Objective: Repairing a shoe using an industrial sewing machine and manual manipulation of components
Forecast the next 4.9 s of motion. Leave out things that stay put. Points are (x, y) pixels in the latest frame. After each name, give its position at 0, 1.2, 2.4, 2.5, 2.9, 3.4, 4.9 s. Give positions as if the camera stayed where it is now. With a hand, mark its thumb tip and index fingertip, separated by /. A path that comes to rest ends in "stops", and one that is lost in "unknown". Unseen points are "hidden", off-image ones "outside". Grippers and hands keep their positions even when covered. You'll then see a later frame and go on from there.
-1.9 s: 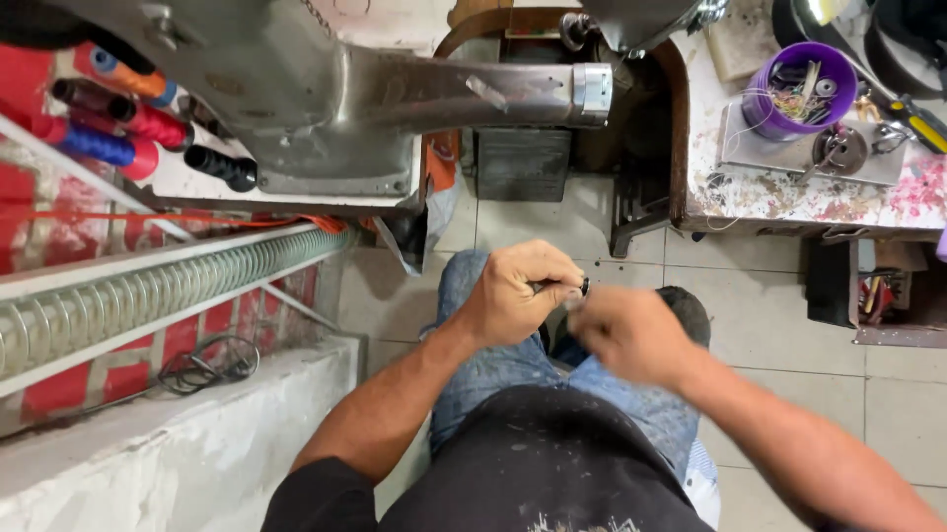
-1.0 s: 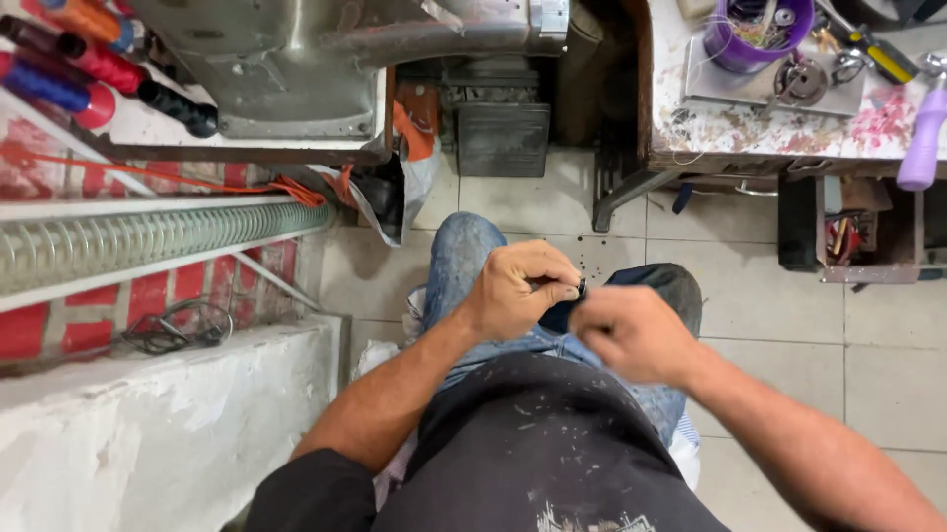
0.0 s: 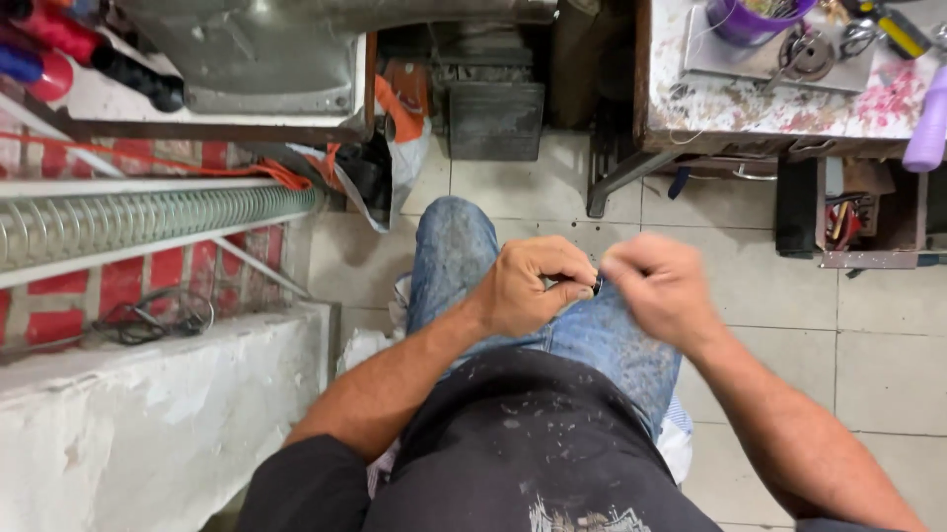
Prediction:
small bobbin with black thread: (596, 284) (553, 243) (565, 247) (561, 232) (539, 198) (563, 196) (556, 230)
left hand: (595, 285)/(593, 283) (551, 245)/(552, 242) (563, 245)/(561, 239) (556, 235)/(555, 229) (540, 206)/(536, 199) (559, 206)/(556, 200) (552, 227)/(553, 225)
right hand: (608, 271)/(602, 281) (564, 266)/(554, 276) (588, 226)/(580, 242) (571, 248)/(568, 261) (549, 239)/(549, 256) (568, 189)/(555, 199) (563, 263)/(557, 280)

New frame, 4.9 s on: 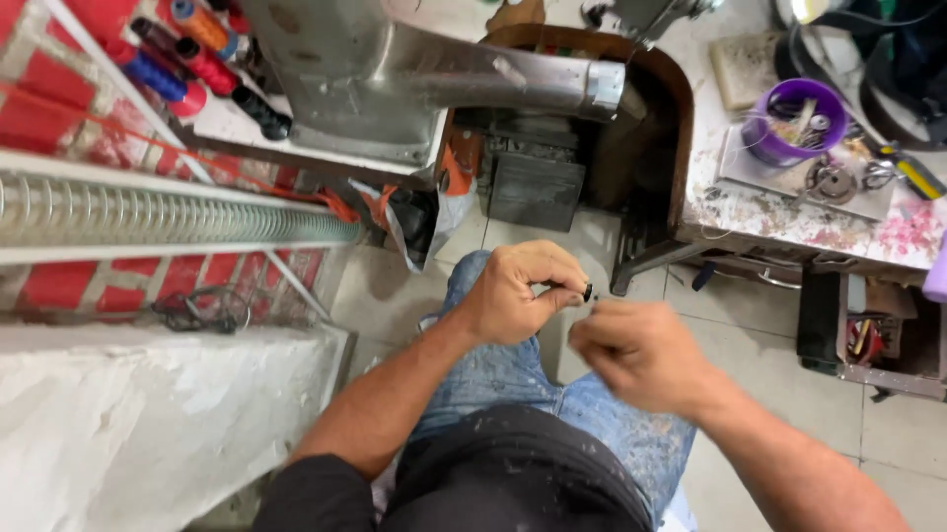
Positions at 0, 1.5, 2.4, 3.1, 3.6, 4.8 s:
small bobbin with black thread: (587, 293) (594, 307) (585, 303) (571, 306) (546, 291) (559, 300)
left hand: (584, 289)/(586, 287) (588, 309)/(589, 307) (584, 305)/(584, 304) (568, 304)/(567, 300) (544, 293)/(542, 293) (558, 302)/(557, 301)
right hand: (590, 324)/(582, 338) (595, 300)/(585, 307) (590, 332)/(582, 341) (591, 301)/(580, 317) (560, 317)/(545, 316) (568, 331)/(564, 343)

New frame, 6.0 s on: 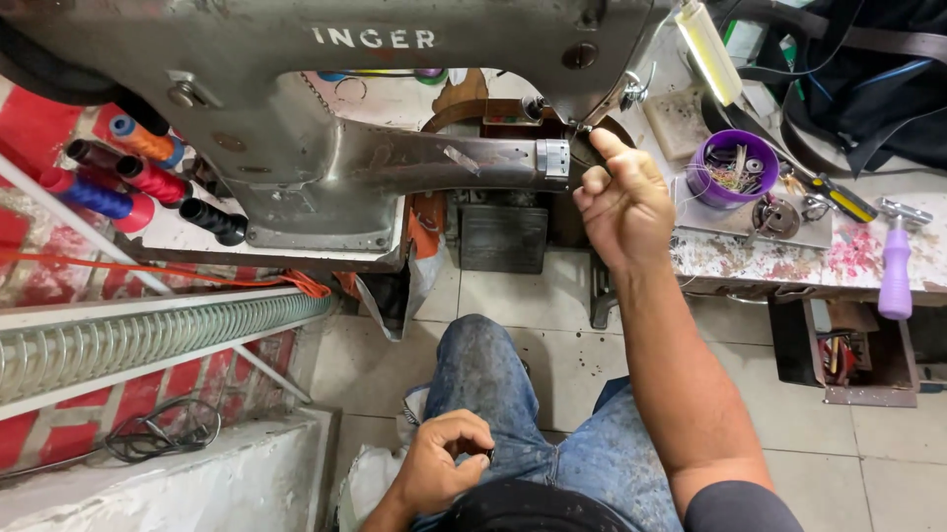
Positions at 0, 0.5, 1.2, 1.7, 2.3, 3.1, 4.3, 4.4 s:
small bobbin with black thread: (487, 455) (503, 465) (498, 477) (496, 469) (508, 469) (500, 479) (502, 469) (510, 471)
left hand: (487, 459)/(492, 451) (501, 466)/(508, 462) (498, 478)/(506, 474) (494, 468)/(500, 465) (505, 471)/(511, 468) (497, 479)/(504, 476) (500, 470)/(507, 466) (503, 471)/(511, 467)
right hand: (615, 161)/(610, 167) (567, 370)/(573, 375) (594, 161)/(589, 174) (566, 298)/(561, 307) (560, 242)/(560, 233) (569, 188)/(568, 185) (582, 345)/(584, 351) (589, 400)/(585, 395)

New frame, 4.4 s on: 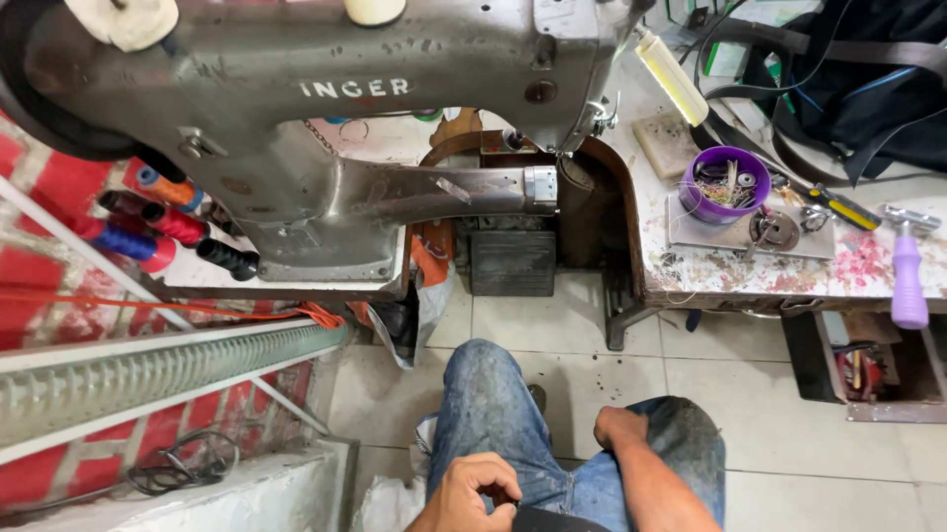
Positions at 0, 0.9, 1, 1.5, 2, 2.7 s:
small bobbin with black thread: (513, 504) (519, 516) (507, 511) (510, 502) (495, 503) (495, 497)
right hand: (603, 429)/(600, 423) (566, 233)/(574, 213) (596, 221)/(603, 217) (563, 423)/(547, 370) (558, 184)/(556, 190) (586, 371)/(586, 376)

